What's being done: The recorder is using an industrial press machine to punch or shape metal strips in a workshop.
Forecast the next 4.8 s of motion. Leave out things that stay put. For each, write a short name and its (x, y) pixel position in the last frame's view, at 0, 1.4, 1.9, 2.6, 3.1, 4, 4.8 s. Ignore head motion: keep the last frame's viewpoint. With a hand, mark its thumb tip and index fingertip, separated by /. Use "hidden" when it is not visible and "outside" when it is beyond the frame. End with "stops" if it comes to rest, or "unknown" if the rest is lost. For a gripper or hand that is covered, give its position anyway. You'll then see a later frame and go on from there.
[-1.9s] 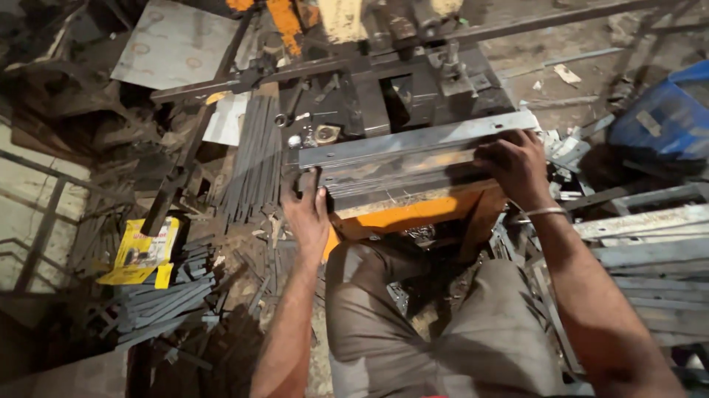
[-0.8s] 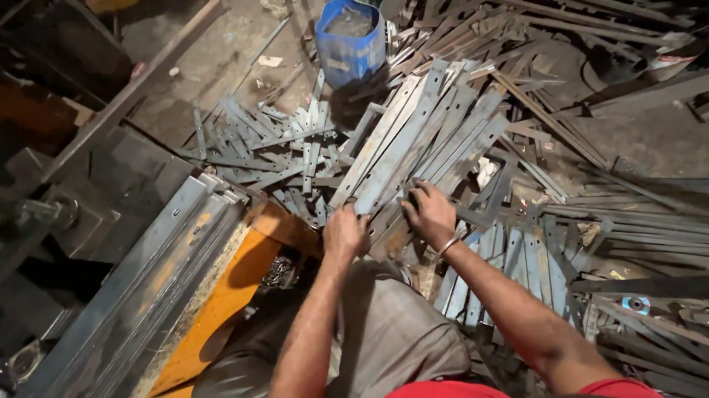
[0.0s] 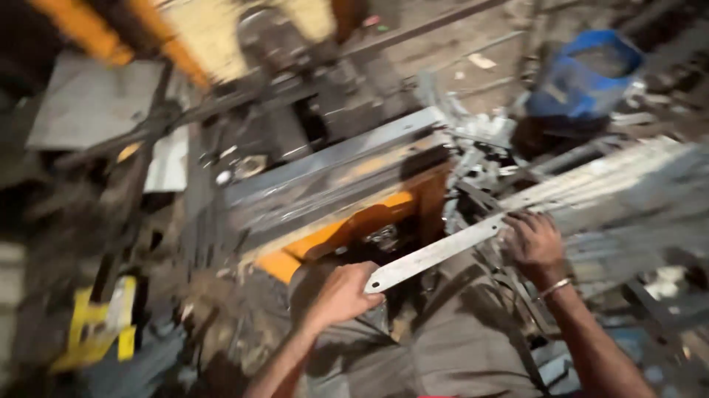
blue-grey punched metal strip: (454, 243) (344, 174) (341, 174) (338, 177) (336, 183) stops
stained grey punched metal strip: hidden hidden hidden hidden (600, 215) (604, 212) (463, 244)
left hand: (381, 296)/(376, 277) (267, 213)/(250, 191) (264, 210)/(245, 188) (260, 212)/(238, 191) (423, 249)/(423, 230) (522, 239)/(507, 229) (378, 259)/(377, 261)
right hand: (507, 236)/(507, 218) (403, 152)/(414, 142) (421, 153)/(437, 134) (416, 149)/(431, 137) (544, 219)/(570, 209) (573, 235)/(593, 230) (525, 230)/(527, 221)

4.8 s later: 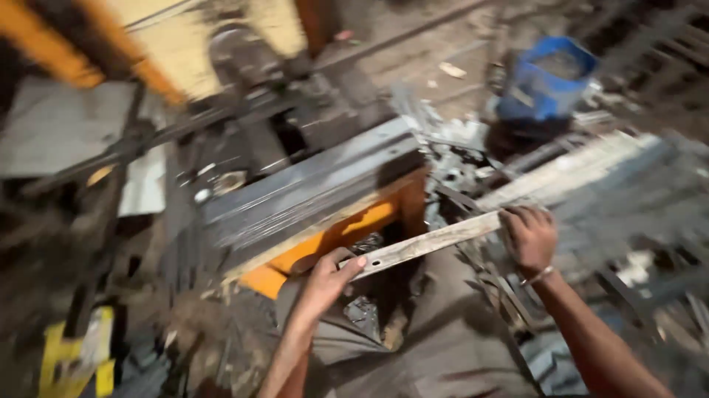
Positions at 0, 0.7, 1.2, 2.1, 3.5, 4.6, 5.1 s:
stained grey punched metal strip: (443, 238) (309, 189) (320, 186) (301, 190) (301, 190) hidden hidden
blue-grey punched metal strip: hidden hidden hidden (591, 185) (402, 248) (316, 173) (288, 181)
left hand: (361, 258)/(362, 260) (245, 237)/(230, 224) (247, 231)/(221, 215) (525, 232)/(519, 219) (350, 285)/(340, 278) (273, 210)/(264, 183) (319, 233)/(308, 207)
right hand: (501, 220)/(502, 211) (380, 161)/(378, 153) (382, 160)/(388, 143) (554, 230)/(583, 218) (456, 252)/(459, 222) (368, 155)/(368, 141) (436, 200)/(444, 176)

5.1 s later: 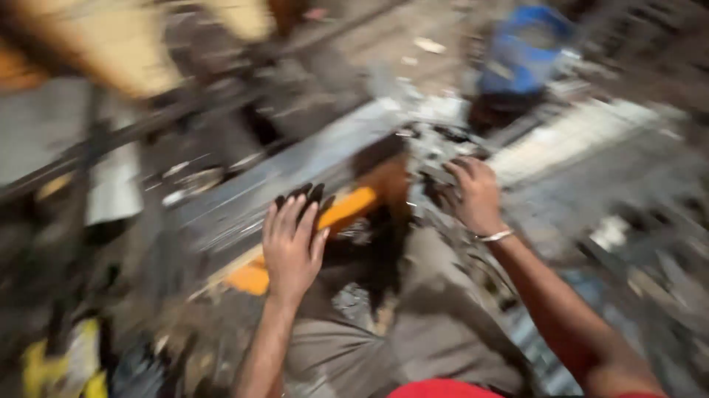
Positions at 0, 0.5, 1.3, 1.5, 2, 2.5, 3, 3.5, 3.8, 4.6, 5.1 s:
grey punched metal strip: hidden (573, 191) (486, 213) (472, 221) (416, 226) (279, 155) (271, 161) (269, 168) stops
blue-grey punched metal strip: hidden hidden hidden hidden hidden hidden hidden hidden (564, 191) (492, 209) (407, 238)
left hand: (326, 230)/(314, 204) (494, 246)/(489, 216) (414, 219)/(406, 231) (402, 231)/(393, 241) (353, 249)/(348, 243) (208, 200)/(204, 183) (205, 205)/(195, 188) (367, 229)/(365, 215) (485, 228)/(479, 207) (412, 221)/(407, 230) (327, 263)/(325, 259)
right hand: (441, 188)/(448, 163) (573, 219)/(598, 208) (556, 224)/(582, 210) (508, 241)/(529, 211) (482, 217)/(482, 203) (340, 135)/(338, 124) (337, 136)/(342, 111) (499, 201)/(518, 187) (558, 230)/(591, 214) (540, 235)/(573, 217) (451, 220)/(441, 207)

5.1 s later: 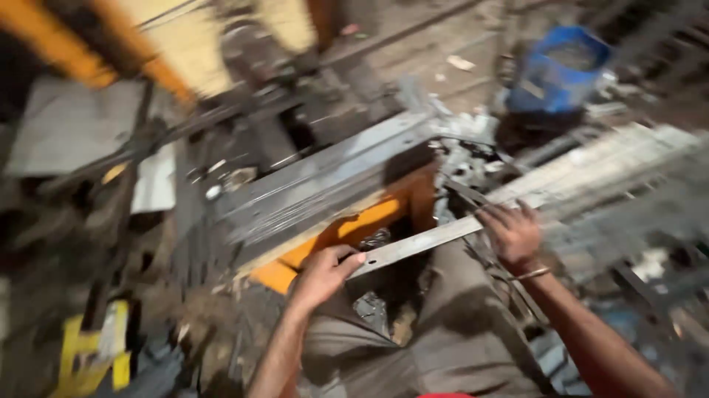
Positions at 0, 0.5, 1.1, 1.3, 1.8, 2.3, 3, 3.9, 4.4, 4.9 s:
blue-grey punched metal strip: (443, 234) (316, 177) (323, 175) (363, 168) (363, 168) (363, 168) (363, 168) (363, 168) hidden hidden
rust-stained punched metal strip: hidden hidden hidden hidden (595, 255) (591, 254) (587, 252) (352, 233) (310, 191) (314, 188)
left hand: (361, 254)/(358, 252) (254, 201)/(237, 184) (248, 201)/(228, 180) (297, 201)/(276, 178) (532, 270)/(522, 248) (521, 287)/(516, 250) (508, 268)/(499, 251) (251, 248)/(260, 263) (236, 233)/(219, 214) (249, 237)/(218, 218)
right hand: (485, 223)/(476, 209) (372, 146)/(369, 129) (379, 145)/(387, 114) (446, 202)/(455, 173) (583, 258)/(615, 245) (590, 255)/(612, 247) (572, 264)/(599, 253) (457, 217)/(450, 196) (374, 172)/(363, 151) (374, 189)/(386, 151)

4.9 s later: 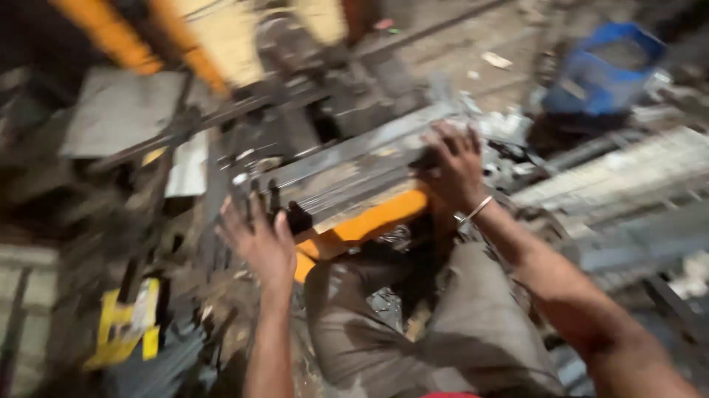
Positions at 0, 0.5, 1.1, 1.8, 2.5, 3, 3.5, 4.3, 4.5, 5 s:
blue-grey punched metal strip: hidden (621, 250) (619, 261) (481, 224) (336, 164) stops
dull grey punched metal strip: hidden hidden hidden hidden hidden hidden (639, 235) (579, 261) (522, 265) (368, 184)
left hand: (283, 212)/(255, 191) (528, 286)/(530, 252) (533, 290)/(517, 271) (399, 265)/(389, 246) (263, 209)/(249, 184) (297, 213)/(277, 186) (545, 277)/(543, 249) (501, 276)/(493, 265) (456, 275)/(455, 267) (287, 228)/(282, 206)
right hand: (407, 174)/(424, 135) (633, 262)/(668, 260) (597, 281)/(642, 269) (516, 221)/(517, 208) (371, 163)/(367, 145) (416, 180)/(423, 161) (625, 259)/(655, 257) (581, 277)/(609, 250) (570, 272)/(585, 261) (441, 165)/(431, 159)

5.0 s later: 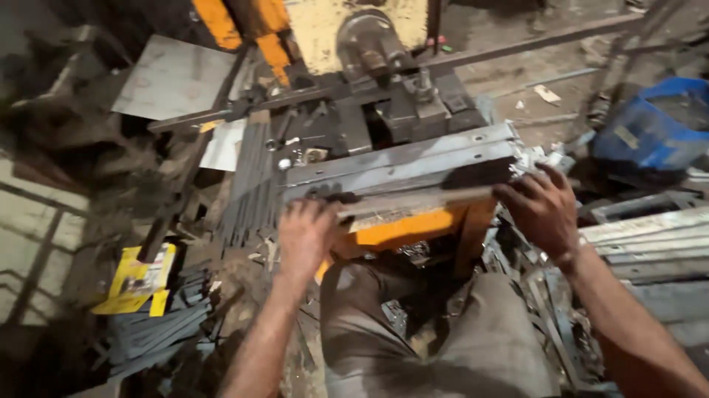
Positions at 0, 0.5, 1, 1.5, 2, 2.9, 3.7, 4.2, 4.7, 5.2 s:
dull grey punched metal strip: (421, 200) (381, 160) (376, 158) stops
rust-tipped punched metal strip: hidden hidden hidden (689, 332) (661, 328) (437, 200) (385, 177) (344, 166) stops
grey punched metal strip: hidden hidden hidden (675, 300) (675, 300) (675, 300) (675, 300) (675, 300) (661, 295) (637, 300)
left hand: (337, 227)/(337, 205) (314, 188)/(301, 164) (399, 232)/(392, 207) (584, 382)/(579, 333) (561, 369)/(538, 338) (325, 235)/(321, 210) (294, 203)/(279, 178) (460, 259)/(464, 234) (557, 329)/(565, 298) (511, 326)/(516, 299)
right hand: (502, 196)/(493, 188) (441, 155)/(447, 147) (492, 229)/(503, 209) (670, 349)/(693, 348) (650, 352)/(672, 339) (465, 196)/(458, 189) (406, 185)/(409, 164) (577, 283)/(603, 268) (634, 316)/(660, 318) (610, 319)/(645, 298)

